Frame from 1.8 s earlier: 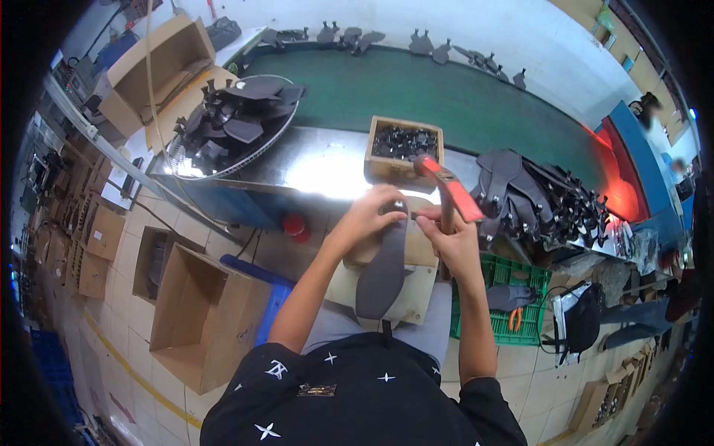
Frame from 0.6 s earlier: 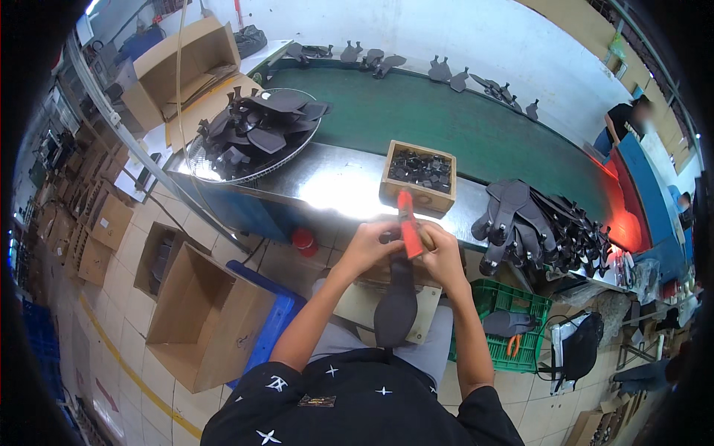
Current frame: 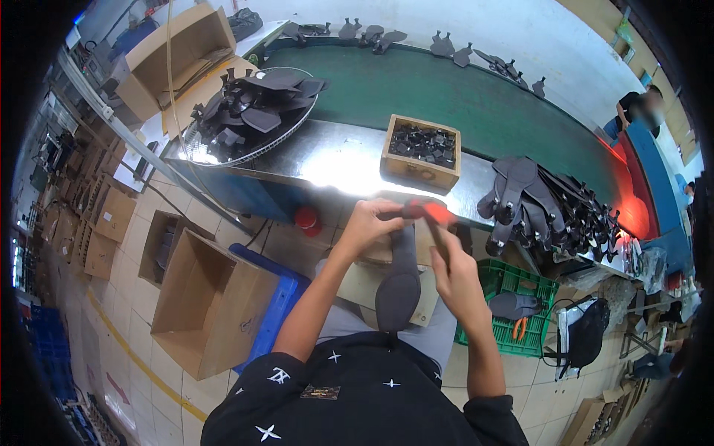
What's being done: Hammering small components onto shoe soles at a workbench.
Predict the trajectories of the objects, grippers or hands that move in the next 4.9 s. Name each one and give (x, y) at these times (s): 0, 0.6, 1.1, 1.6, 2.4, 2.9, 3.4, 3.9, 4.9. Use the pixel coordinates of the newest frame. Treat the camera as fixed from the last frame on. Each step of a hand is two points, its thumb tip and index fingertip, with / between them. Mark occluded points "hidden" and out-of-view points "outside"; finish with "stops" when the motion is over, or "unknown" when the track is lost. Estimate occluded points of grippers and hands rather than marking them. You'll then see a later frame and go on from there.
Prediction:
red-headed hammer with wooden handle: (436, 226) (487, 231) (406, 240) (412, 250) (412, 250) (412, 250) (412, 250) (415, 253) (473, 330)
dark heeled shoe sole: (399, 279) (401, 277) (400, 354) (384, 410) (267, 101) (263, 101) hidden hidden hidden
dark heeled shoe sole: hidden hidden hidden hidden hidden hidden (556, 194) (377, 289) (408, 243)
small black heel tip: hidden (406, 214) (417, 295) (432, 373) hidden hidden hidden hidden hidden
left hand: (405, 224)/(405, 210) (410, 237)/(398, 191) (415, 315)/(402, 321) (409, 390)/(422, 392) (242, 69)/(210, 63) (254, 88)/(248, 73) (402, 143)/(418, 97) (404, 230)/(405, 184) (421, 135)/(422, 133)
right hand: (431, 251)/(437, 234) (452, 251)/(458, 230) (421, 261)/(421, 233) (429, 391)/(422, 362) (485, 296)/(476, 300) (567, 237)/(576, 235) (574, 189)/(578, 190) (411, 262)/(433, 230) (457, 338)/(459, 330)

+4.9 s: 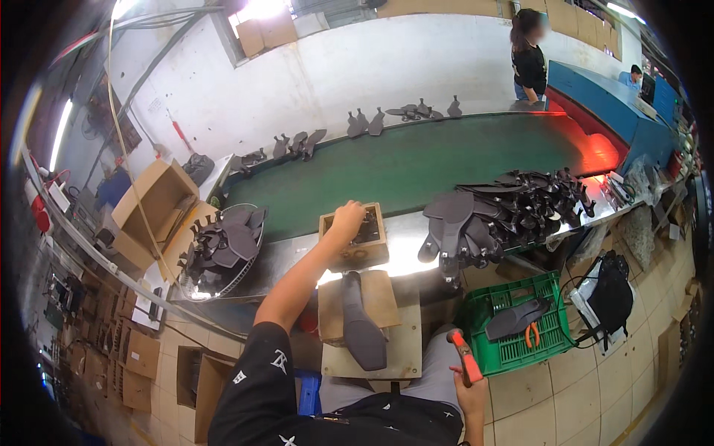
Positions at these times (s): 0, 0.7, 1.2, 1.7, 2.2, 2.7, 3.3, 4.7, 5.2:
red-headed hammer with wooden handle: (466, 362) (444, 298) (422, 297) (407, 292) (370, 243) (350, 281) (371, 287) (350, 306) (374, 311)
dark heeled shoe sole: (360, 323) (360, 323) (360, 323) (360, 323) (373, 323) (380, 337) (379, 339) (333, 383) (345, 400)
small black heel tip: hidden hidden (370, 317) (361, 288) (356, 271) hidden hidden hidden (371, 359)
left hand: (357, 218)/(357, 217) (351, 233)/(346, 235) (359, 337)/(358, 328) (366, 340)/(362, 326) (362, 276)/(359, 267) (365, 293)/(359, 282) (360, 295)/(359, 287) (331, 359)/(352, 359) (367, 370)/(387, 380)
right hand: (458, 375)/(457, 368) (419, 310)/(414, 296) (379, 320)/(379, 306) (377, 329)/(378, 322) (365, 275)/(365, 271) (367, 290)/(360, 279) (378, 321)/(378, 293) (379, 321)/(360, 302) (377, 350)/(360, 362)

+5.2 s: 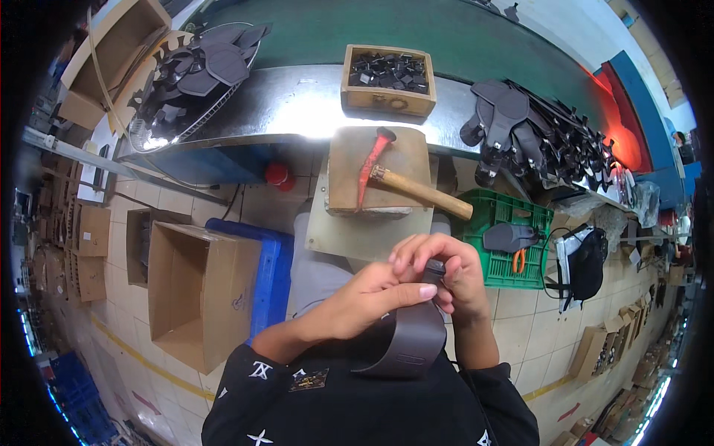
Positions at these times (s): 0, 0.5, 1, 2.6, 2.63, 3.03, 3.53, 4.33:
red-headed hammer with wooden handle: (402, 183) (402, 183) (402, 183) (402, 183) (402, 183) (400, 185) (514, 292) (528, 218)
dark heeled shoe sole: (411, 338) (422, 357) (424, 357) (237, 37) (237, 37) (237, 37) hidden hidden
dark heeled shoe sole: hidden hidden hidden hidden hidden (354, 233) (374, 196) (374, 196)
left hand: (432, 286)/(445, 299) (441, 313)/(448, 340) (452, 303)/(454, 325) (338, 119)/(330, 64) (373, 120)/(370, 52) (366, 166)/(361, 131) (373, 91)/(372, 83) (414, 120)/(415, 118)
right hand: (461, 262)/(408, 265) (483, 280)/(427, 304) (488, 278)/(441, 291) (563, 63)/(567, 52) (560, 62)/(560, 45) (407, 210)/(439, 153) (501, 284)/(491, 288) (501, 218)/(500, 197)

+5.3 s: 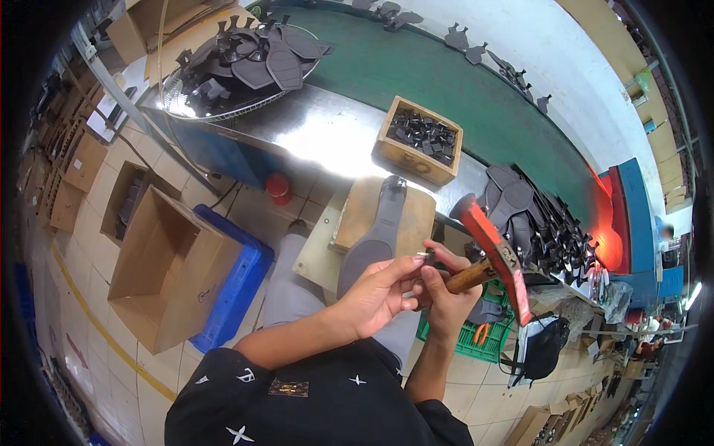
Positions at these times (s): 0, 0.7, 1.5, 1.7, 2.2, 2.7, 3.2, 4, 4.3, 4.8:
red-headed hammer with wooden handle: (484, 265) (437, 188) (402, 200) (411, 195) (423, 231) (439, 228) (473, 225) (397, 251) stops
dark heeled shoe sole: (377, 240) (373, 266) (373, 272) (374, 271) (374, 270) (376, 268) (384, 292) (373, 409) (371, 403) (369, 223)
small black heel tip: (427, 258) (401, 202) hidden hidden hidden hidden (401, 239) hidden hidden hidden
left hand: (413, 255)/(425, 263) (396, 209)/(399, 193) (396, 214)/(400, 195) (397, 214)/(402, 197) (396, 214)/(403, 201) (392, 230)/(383, 160) (391, 254)/(398, 240) (392, 380)/(394, 376) (388, 372)/(405, 372) (377, 215)/(383, 190)
right hand: (423, 269)/(436, 253) (418, 207)/(419, 196) (410, 214)/(413, 202) (415, 211)/(419, 202) (418, 260)/(434, 233) (432, 260)/(445, 235) (448, 251)/(458, 229) (447, 355)/(388, 358) (430, 342)/(387, 353) (538, 319)/(532, 304)

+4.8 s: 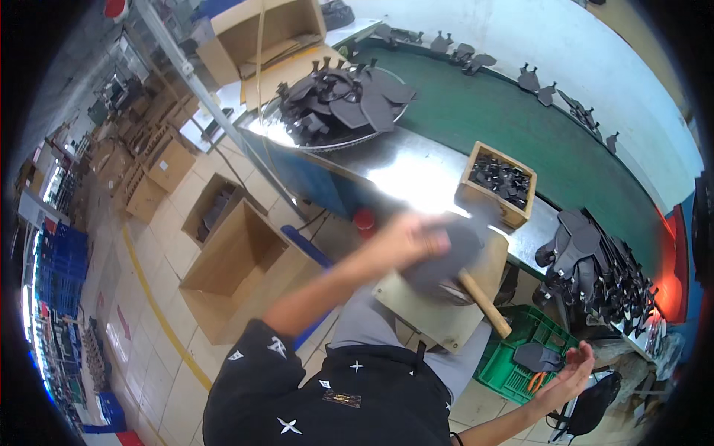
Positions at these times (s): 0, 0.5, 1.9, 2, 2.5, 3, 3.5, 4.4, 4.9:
red-headed hammer with wooden handle: (474, 293) (474, 293) (491, 384) (491, 374) (550, 345) (572, 348) (549, 314) (479, 238) (498, 268)
dark heeled shoe sole: (446, 254) (388, 93) hidden hidden hidden hidden hidden hidden hidden
dark heeled shoe sole: hidden hidden (485, 264) (485, 264) (485, 264) (485, 264) (485, 264) (449, 302) (449, 302)
small black heel tip: hidden hidden hidden hidden (534, 291) (515, 297) (498, 301) hidden hidden
left hand: (454, 246)/(461, 225) (367, 100)/(355, 90) (484, 165)/(489, 159) (483, 161)/(484, 159) (526, 284)/(533, 271) (491, 338)/(516, 331) (487, 308)/(498, 291) (473, 254)/(478, 237) (471, 252)/(475, 238)
right hand: (590, 362)/(587, 347) (557, 312)/(566, 304) (480, 387)/(480, 383) (481, 377)/(481, 372) (527, 327)/(532, 309) (516, 344)/(520, 332) (502, 311)/(507, 300) (485, 256)/(487, 241) (492, 290)/(497, 279)

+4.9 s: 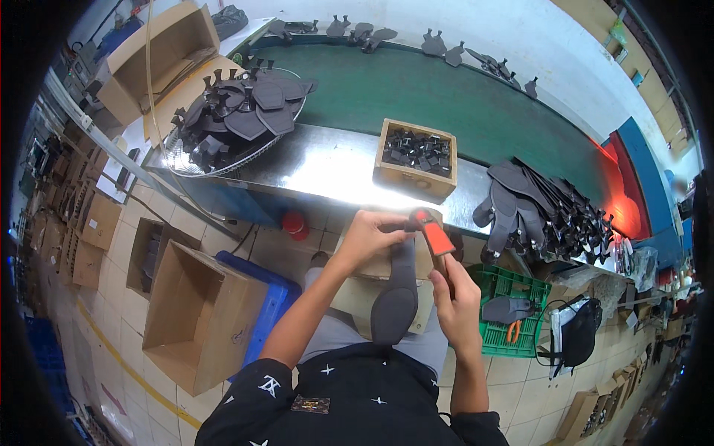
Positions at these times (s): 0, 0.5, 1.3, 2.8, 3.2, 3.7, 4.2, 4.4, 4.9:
red-headed hammer with wooden handle: (437, 245) (503, 273) (407, 255) (438, 283) (438, 283) (412, 273) (549, 370) (544, 384) (524, 349)
dark heeled shoe sole: (397, 292) (399, 291) (401, 387) (297, 101) hidden hidden hidden hidden hidden
dark heeled shoe sole: hidden hidden hidden (506, 208) (416, 136) (315, 286) (383, 290) (382, 243) (376, 244)
left hand: (405, 235)/(406, 220) (405, 246)/(394, 205) (415, 351)/(398, 353) (362, 147)/(360, 129) (428, 132)/(417, 95) (319, 225)/(306, 168) (407, 234)/(397, 204) (409, 184)/(408, 174) (408, 135)/(403, 132)
right hand: (437, 271)/(439, 258) (472, 295)/(483, 265) (424, 279)/(418, 255) (480, 190)/(488, 191) (488, 135)/(458, 137) (434, 295)/(441, 254) (521, 357)/(525, 350) (516, 370)/(517, 367) (493, 340)/(493, 336)

